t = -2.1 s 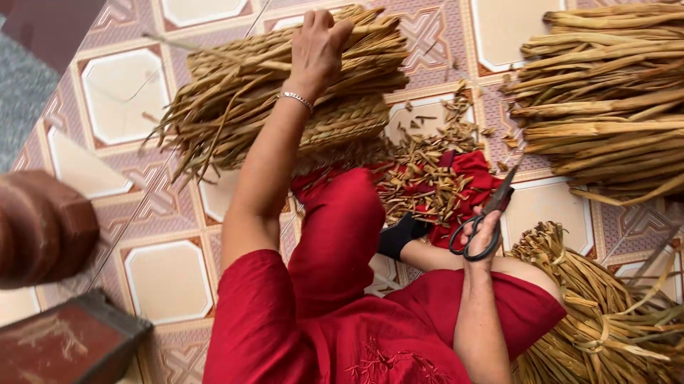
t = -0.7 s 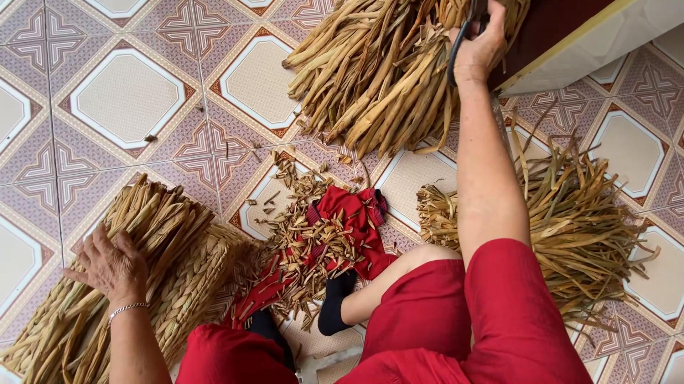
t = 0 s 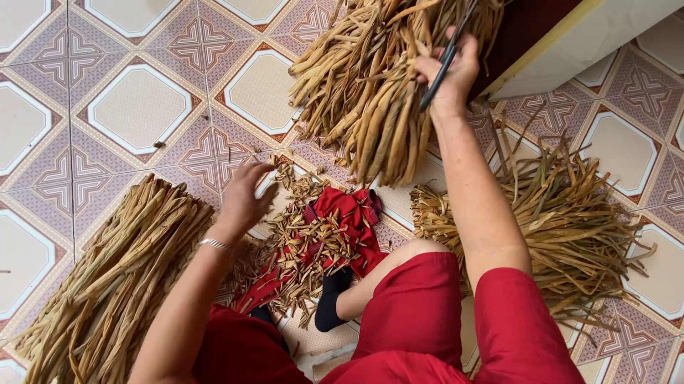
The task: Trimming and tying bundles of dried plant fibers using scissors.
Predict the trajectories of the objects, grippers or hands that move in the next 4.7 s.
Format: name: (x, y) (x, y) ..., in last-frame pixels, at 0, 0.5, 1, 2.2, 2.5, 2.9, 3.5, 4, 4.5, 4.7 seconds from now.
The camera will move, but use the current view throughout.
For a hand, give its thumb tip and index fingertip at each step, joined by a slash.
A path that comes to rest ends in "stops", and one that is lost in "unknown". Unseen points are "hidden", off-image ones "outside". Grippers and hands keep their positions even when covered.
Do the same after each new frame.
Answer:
black scissors: (448, 57) (438, 85) (406, 133) (402, 262) (404, 235) (422, 273) (439, 282) (431, 292) stops
tied bundle of untrimmed dried stalks: (402, 96) (379, 101) (309, 136) (357, 259) (355, 248) (366, 265) (390, 275) (382, 273) stops
left hand: (277, 185)/(273, 166) (374, 129)/(361, 98) (311, 150)/(289, 126) (356, 301)/(322, 261) (346, 300)/(327, 258) (368, 285)/(354, 273) (376, 328)/(370, 314) (370, 300)/(362, 299) (353, 292)/(352, 278) (349, 299)/(341, 288)
right hand: (419, 58)/(449, 28) (425, 107)/(439, 80) (404, 146)/(404, 122) (369, 291)/(388, 246) (385, 260)/(384, 239) (373, 301)/(406, 254) (405, 276)/(410, 249) (389, 298)/(398, 267) (388, 293)/(400, 258) (391, 287)/(404, 256)

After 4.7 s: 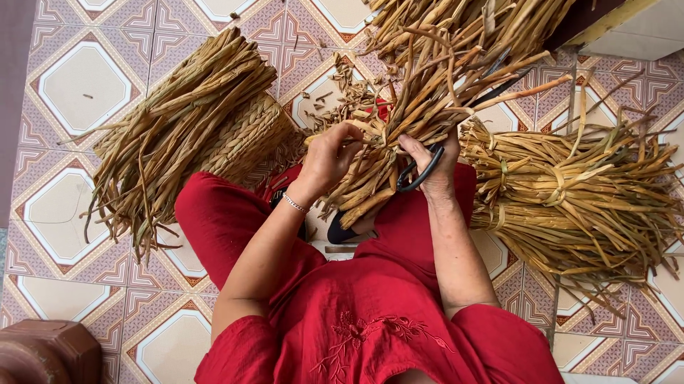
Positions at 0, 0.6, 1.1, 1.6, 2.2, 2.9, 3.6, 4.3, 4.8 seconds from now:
black scissors: (436, 148) (430, 151) (428, 150) (426, 148) (423, 148) (420, 150) (400, 142) (463, 130) (402, 139)
tied bundle of untrimmed dried stalks: (398, 130) (392, 131) (389, 131) (389, 129) (383, 128) (381, 128) (360, 126) (289, 147) (296, 185)
left hand: (362, 148)/(358, 138) (355, 138)/(350, 133) (364, 139)/(357, 141) (366, 168)/(361, 168) (358, 166)/(350, 180) (354, 158)/(348, 157) (380, 155)/(369, 124) (245, 178)/(255, 162) (240, 223)/(247, 236)
right hand: (403, 139)/(422, 113) (399, 139)/(422, 113) (398, 139)/(419, 114) (398, 137)/(422, 111) (397, 138)/(417, 113) (390, 141)/(410, 116) (383, 155)/(384, 116) (445, 127)/(445, 119) (388, 144)/(390, 144)

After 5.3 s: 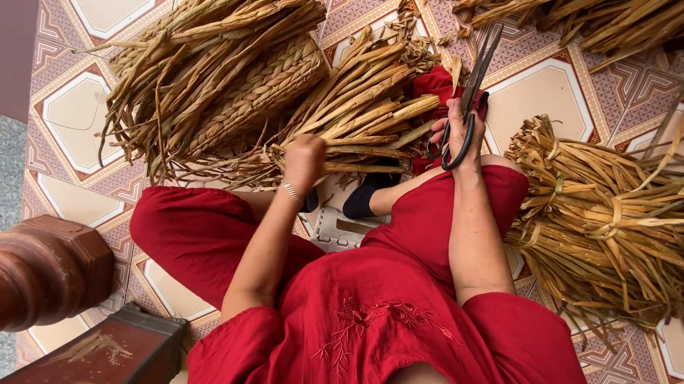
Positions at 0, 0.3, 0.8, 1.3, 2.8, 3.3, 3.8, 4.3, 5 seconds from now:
black scissors: (467, 105) (466, 105) (402, 142) (401, 153) (426, 134) (415, 132) (411, 134) (437, 123) (407, 129)
handful of dried stalks: hidden hidden (364, 90) (374, 117) (374, 68) (377, 93) (374, 103) (354, 87) (368, 89)
left hand: (319, 144)/(317, 151) (368, 137)/(373, 130) (367, 98)/(370, 80) (387, 109)/(389, 104) (394, 82)/(386, 69) (398, 90)/(399, 93) (392, 97)/(392, 102) (367, 91)/(358, 85) (388, 90)/(385, 88)
right hand: (458, 100)/(449, 103) (457, 104)/(447, 106) (406, 146)/(395, 131) (402, 162)/(395, 136) (428, 131)/(412, 134) (416, 131)/(407, 125) (407, 136)/(405, 134) (441, 123)/(420, 128) (406, 132)/(401, 124)

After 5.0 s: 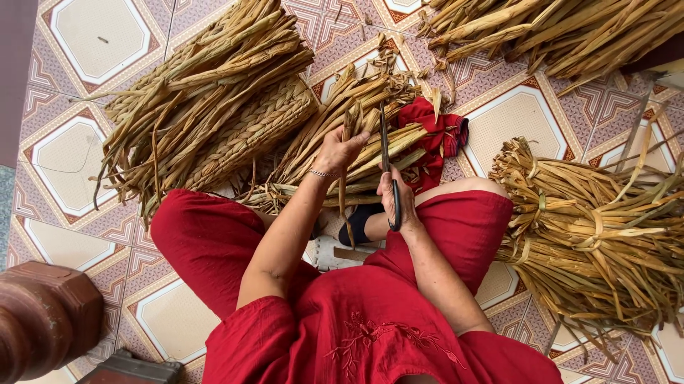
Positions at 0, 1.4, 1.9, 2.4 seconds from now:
black scissors: (388, 169) (407, 164) (406, 160) (388, 161)
handful of dried stalks: (348, 133) (347, 124) (355, 156) (351, 135)
left hand: (367, 134)/(364, 132) (363, 128)/(356, 127) (366, 167)/(366, 160) (367, 136)/(368, 137)
right hand: (386, 171)/(382, 163) (411, 160)/(395, 165) (406, 162)/(395, 159) (382, 166)/(378, 167)

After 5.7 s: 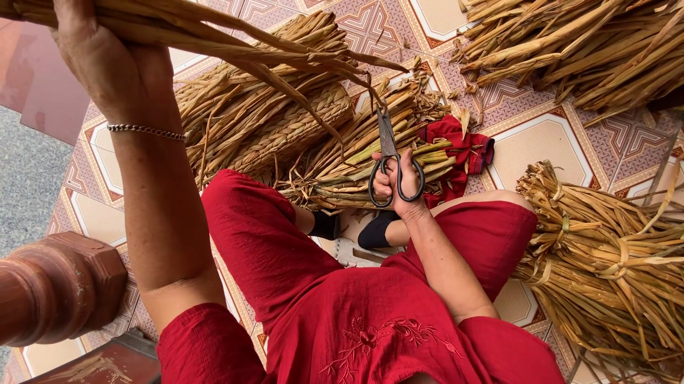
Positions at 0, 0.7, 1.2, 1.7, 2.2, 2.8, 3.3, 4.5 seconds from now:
black scissors: (391, 156) (380, 171) (386, 175) stops
bundle of trimmed dried stalks: (256, 96) (256, 96) (256, 96) (256, 96) (256, 96) (255, 85) (260, 94) (268, 107)
handful of dried stalks: hidden (234, 75) (271, 84) (261, 110) (186, 60) (248, 64) hidden hidden
single dried stalk: hidden hidden (328, 126) (360, 77) (405, 66) (373, 71) (363, 62) (372, 63)
right hand: (416, 150)/(372, 159) (375, 183)/(382, 175) (329, 130)/(332, 115) (356, 108)/(352, 106) (403, 73)/(396, 74) (359, 67)/(368, 71) (348, 55)/(357, 58) (351, 53)/(356, 60)

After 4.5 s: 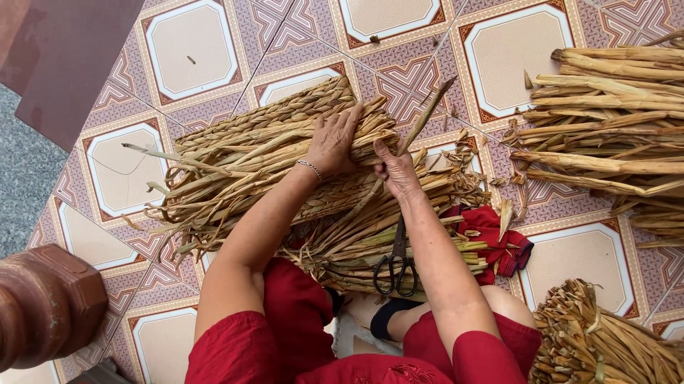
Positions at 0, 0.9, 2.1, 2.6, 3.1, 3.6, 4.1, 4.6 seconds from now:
bundle of trimmed dried stalks: (278, 162) (277, 165) (265, 170) (259, 178) (256, 178) (256, 177) (253, 191) (250, 186)
single dried stalk: (401, 151) (416, 158) (360, 135) (374, 155) (377, 165) (370, 161) (362, 149) (364, 137)
left hand: (357, 171)/(356, 102) (369, 161)/(352, 96) (348, 158)/(343, 100) (357, 151)/(354, 108) (364, 170)/(359, 104) (361, 158)/(357, 105) (370, 166)/(366, 123) (369, 166)/(364, 134)
right hand: (380, 142)/(383, 138) (427, 147)/(418, 148) (363, 132)/(360, 121) (379, 163)/(383, 150) (380, 162)/(387, 158) (368, 182)/(369, 164) (361, 157)/(361, 152) (363, 133)/(368, 130)

